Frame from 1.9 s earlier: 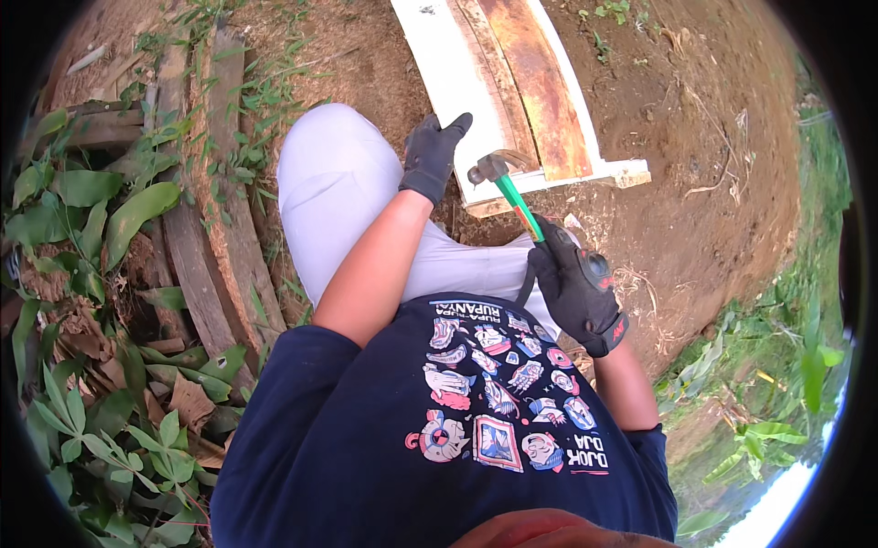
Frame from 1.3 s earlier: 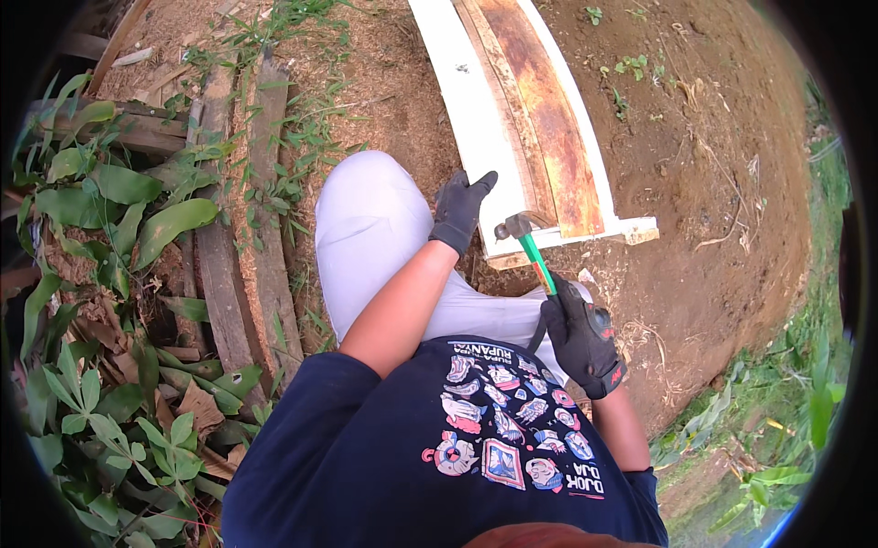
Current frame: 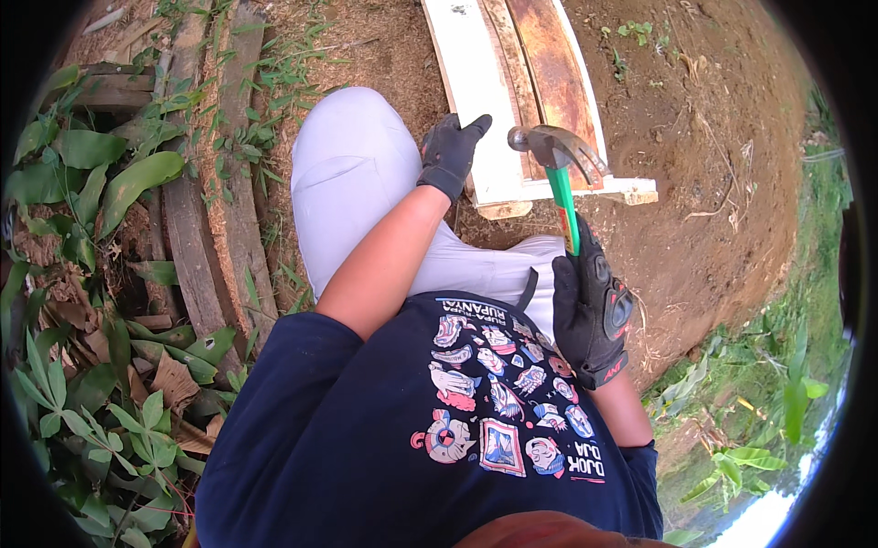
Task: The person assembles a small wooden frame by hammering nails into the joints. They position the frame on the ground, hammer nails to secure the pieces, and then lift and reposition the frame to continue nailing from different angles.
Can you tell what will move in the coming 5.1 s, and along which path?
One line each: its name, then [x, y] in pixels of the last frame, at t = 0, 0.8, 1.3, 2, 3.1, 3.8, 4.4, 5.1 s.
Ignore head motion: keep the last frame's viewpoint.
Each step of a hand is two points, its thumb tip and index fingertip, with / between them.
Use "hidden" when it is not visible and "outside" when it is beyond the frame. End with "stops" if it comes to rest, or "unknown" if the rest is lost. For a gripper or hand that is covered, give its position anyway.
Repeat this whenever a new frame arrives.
claw hammer with green handle: [562, 196] [521, 206] [539, 201] [519, 217] [595, 155] [623, 198] [609, 181] [567, 211]
left hand: [484, 120]/[469, 127] [491, 121]/[469, 127] [490, 121]/[471, 130] [487, 123]/[466, 130] [540, 144]/[579, 191] [571, 229]/[575, 213] [487, 163]/[481, 159] [514, 178]/[501, 174]
right hand: [564, 263]/[575, 219] [542, 269]/[546, 228] [553, 263]/[561, 222] [538, 271]/[540, 238] [558, 211]/[573, 197] [598, 217]/[594, 209] [569, 205]/[575, 210] [555, 247]/[553, 252]

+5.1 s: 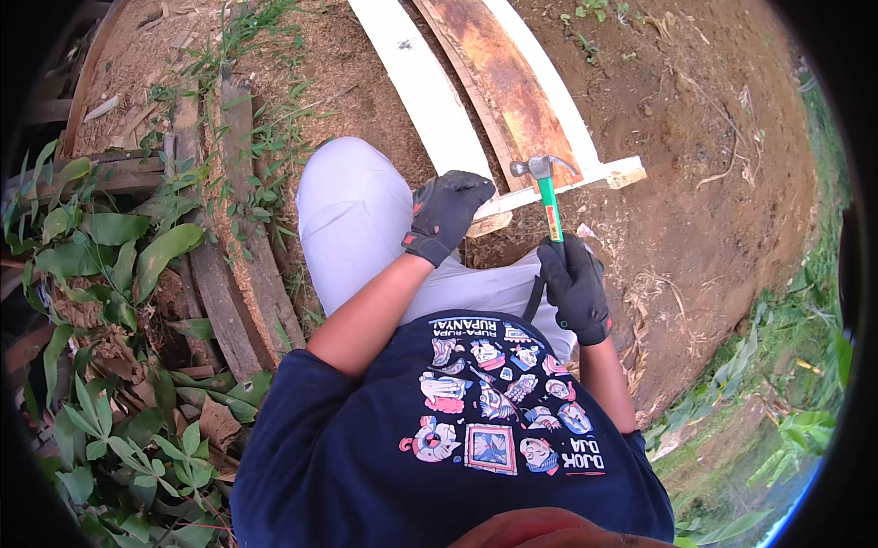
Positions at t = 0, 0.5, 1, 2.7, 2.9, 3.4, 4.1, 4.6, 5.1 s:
claw hammer with green handle: [551, 211] [547, 211] [568, 206] [553, 224] [552, 224] [545, 212] [532, 191] [542, 168] [525, 192]
left hand: [493, 191]/[484, 190] [454, 162]/[450, 168] [477, 180]/[472, 184] [482, 196]/[478, 194] [482, 196]/[478, 194] [486, 194]/[484, 194] [496, 201]/[496, 200] stops
right hand: [546, 250]/[548, 255] [554, 257]/[561, 245] [573, 253]/[578, 241] [557, 269]/[560, 259] [557, 269]/[560, 258] [560, 264]/[563, 244] [566, 243]/[562, 208] stops

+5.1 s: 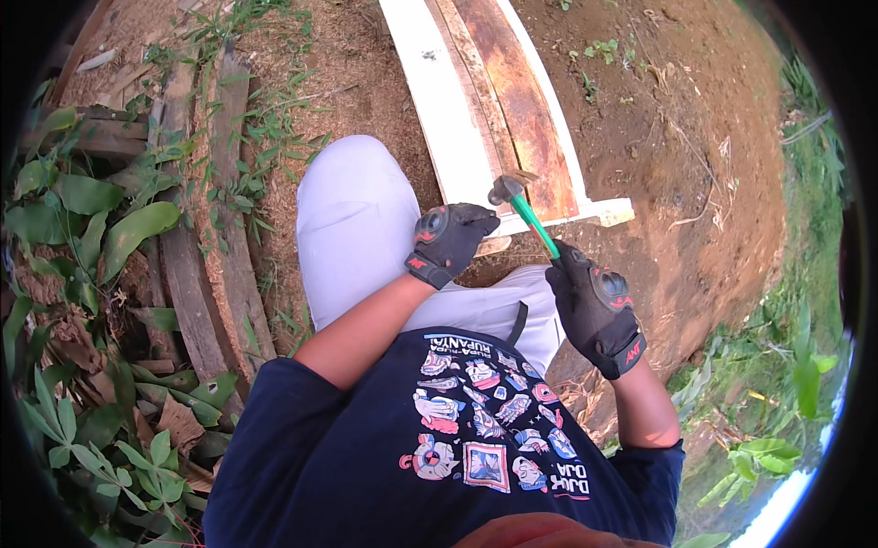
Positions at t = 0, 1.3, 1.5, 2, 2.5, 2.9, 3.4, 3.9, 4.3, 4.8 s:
claw hammer with green handle: [531, 221] [588, 210] [572, 222] [547, 227] [556, 223] [578, 219] [520, 248] [545, 229] [546, 239] [540, 246]
left hand: [495, 224]/[488, 221] [472, 212]/[492, 154] [482, 221]/[494, 168] [487, 223]/[491, 174] [488, 224]/[481, 177] [485, 222]/[487, 172] [489, 186]/[485, 158] stops
right hand: [562, 270]/[562, 240] [585, 285]/[589, 249] [579, 291]/[584, 256] [563, 288]/[566, 257] [563, 292]/[568, 255] [578, 290]/[584, 256] [549, 299]/[552, 265] [557, 296]/[564, 258] [551, 292]/[561, 260] [536, 308]/[550, 269]

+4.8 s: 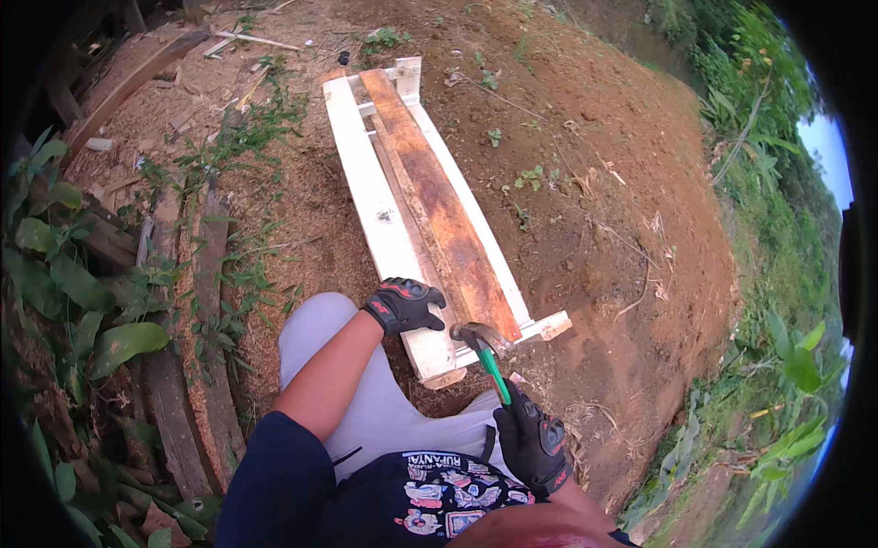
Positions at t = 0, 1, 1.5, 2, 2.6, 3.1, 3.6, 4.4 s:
claw hammer with green handle: [492, 369] [475, 389] [482, 348] [471, 360] [471, 375] [517, 359] [501, 383] [483, 330]
left hand: [442, 329]/[439, 305] [440, 325]/[436, 309] [439, 324]/[432, 305] [436, 319]/[435, 307] [442, 323]/[437, 302] [444, 321]/[437, 299] [443, 321]/[436, 300] [297, 251]/[310, 262]
right hand: [498, 419]/[504, 385] [485, 424]/[491, 398] [483, 393]/[490, 366] [472, 401]/[479, 371] [487, 416]/[488, 389] [515, 420]/[521, 388] [497, 427]/[507, 396] [488, 379]/[499, 348]

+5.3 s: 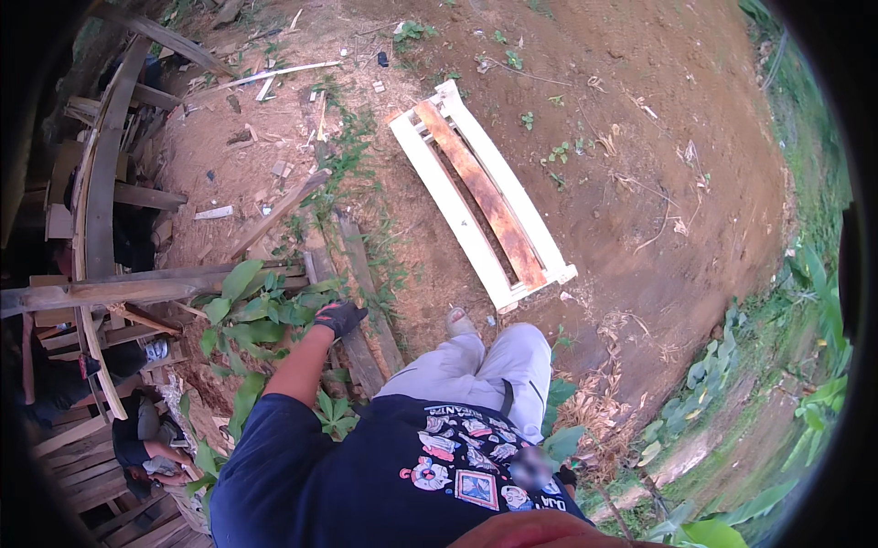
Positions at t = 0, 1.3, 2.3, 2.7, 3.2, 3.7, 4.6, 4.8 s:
claw hammer with green handle: hidden hidden hidden [648, 305] [639, 293] [601, 247] hidden hidden
left hand: [366, 311]/[353, 311] [449, 355]/[437, 357] [396, 369]/[394, 365] [547, 315]/[539, 314] [365, 286]/[362, 289] [326, 203]/[309, 200] stops
right hand: [554, 462]/[550, 469] [627, 320]/[631, 323] [656, 324]/[657, 331] [648, 320]/[650, 328] [637, 309]/[640, 315] [603, 269]/[604, 278] [518, 323]/[516, 333] [519, 309]/[517, 317]

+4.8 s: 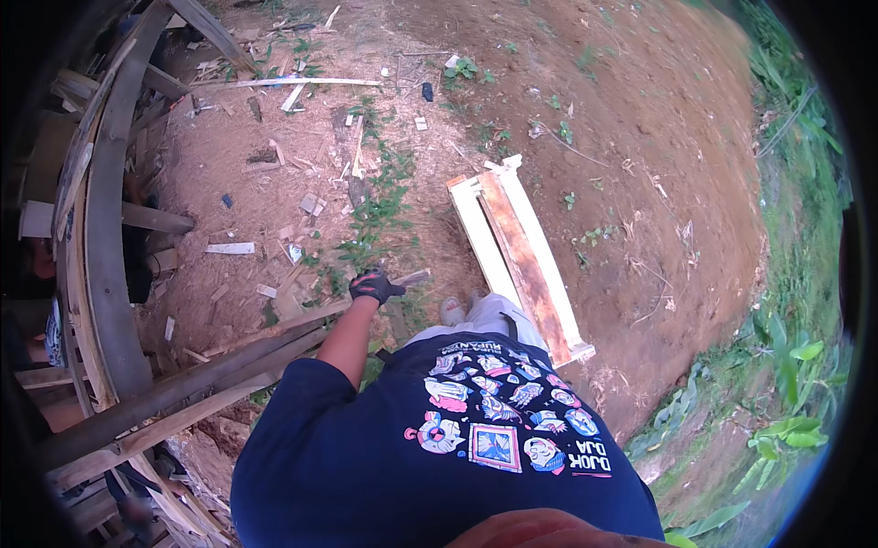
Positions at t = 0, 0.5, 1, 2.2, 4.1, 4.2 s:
left hand: [404, 295]/[379, 276] [378, 235]/[422, 244] [413, 206]/[428, 189] [123, 184]/[122, 183] [79, 176]/[78, 173] [255, 130]/[260, 124]
right hand: [559, 391]/[556, 397] [573, 327]/[573, 332] [565, 319]/[567, 323] [534, 252]/[538, 256] [562, 322]/[565, 332] [563, 320]/[563, 325]

